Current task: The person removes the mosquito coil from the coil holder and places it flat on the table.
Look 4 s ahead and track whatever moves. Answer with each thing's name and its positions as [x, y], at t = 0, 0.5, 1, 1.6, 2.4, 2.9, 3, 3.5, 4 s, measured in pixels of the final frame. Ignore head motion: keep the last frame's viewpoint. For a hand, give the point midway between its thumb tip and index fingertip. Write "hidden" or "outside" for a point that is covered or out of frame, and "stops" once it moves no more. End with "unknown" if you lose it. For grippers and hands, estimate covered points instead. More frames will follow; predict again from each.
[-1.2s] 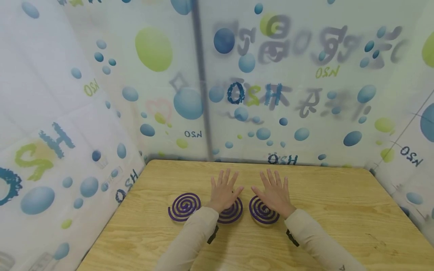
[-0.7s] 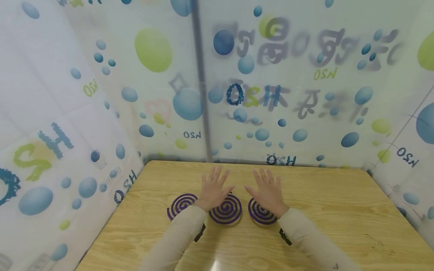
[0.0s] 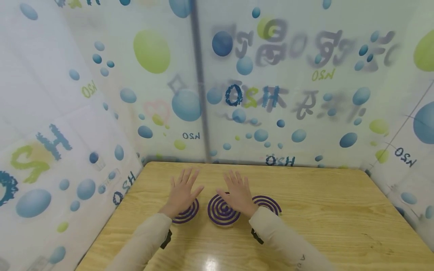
left hand: [197, 178] [180, 181] [169, 187] [169, 198] [171, 204] stops
right hand: [217, 181] [199, 184] [192, 189] [192, 195] [191, 202] stops

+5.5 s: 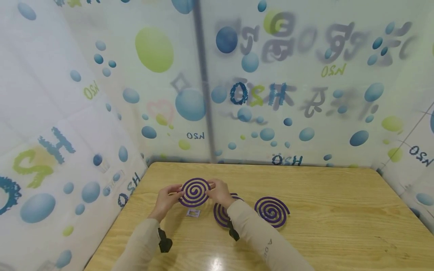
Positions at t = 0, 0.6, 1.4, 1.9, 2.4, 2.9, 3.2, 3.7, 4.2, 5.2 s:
right hand: [203, 187] [205, 184] [209, 186] [210, 185] [210, 187] [210, 189] [210, 190] [211, 190] [210, 190] [211, 182]

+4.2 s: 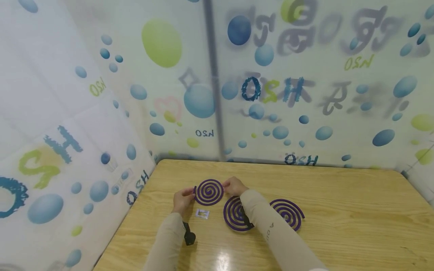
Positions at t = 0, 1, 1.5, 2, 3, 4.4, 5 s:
left hand: [191, 193] [187, 190] [191, 186] [202, 188] [220, 201] [225, 207] [223, 206]
right hand: [219, 189] [220, 182] [225, 180] [235, 186] [247, 194] [245, 204] [243, 205]

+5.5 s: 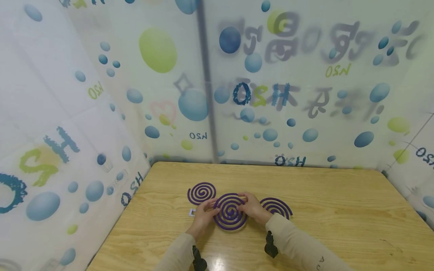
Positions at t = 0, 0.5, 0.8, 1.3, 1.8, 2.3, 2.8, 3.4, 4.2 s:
purple spiral mosquito coil: [231, 212] [229, 210] [229, 210] [229, 210] [229, 211] [229, 209] [231, 207] [232, 197] [236, 186]
left hand: [215, 205] [213, 204] [213, 204] [214, 204] [214, 204] [214, 202] [214, 198] [215, 190] [217, 182]
right hand: [234, 202] [234, 203] [234, 202] [234, 203] [234, 205] [235, 203] [238, 199] [241, 191] [245, 180]

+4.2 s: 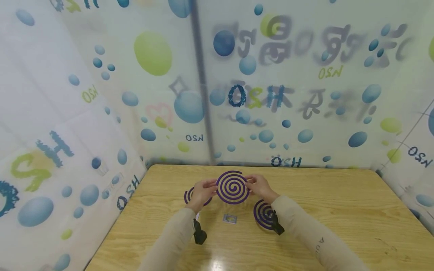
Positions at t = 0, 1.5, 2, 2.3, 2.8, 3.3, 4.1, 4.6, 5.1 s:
left hand: [213, 184] [215, 191] [216, 192] [216, 194] [217, 196] [217, 195] [219, 188] [234, 194] [248, 202]
right hand: [242, 182] [243, 188] [244, 189] [243, 189] [244, 191] [244, 190] [243, 185] [251, 184] [266, 188]

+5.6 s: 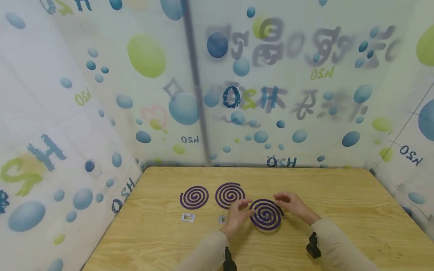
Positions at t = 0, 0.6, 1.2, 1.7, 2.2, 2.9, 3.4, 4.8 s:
purple spiral mosquito coil: [266, 215] [265, 214] [265, 215] [266, 213] [265, 209] [265, 197] [264, 190] [265, 194]
left hand: [250, 206] [249, 210] [250, 212] [250, 210] [250, 205] [247, 195] [246, 188] [248, 197]
right hand: [271, 199] [270, 204] [270, 206] [270, 205] [271, 200] [273, 190] [273, 185] [275, 189]

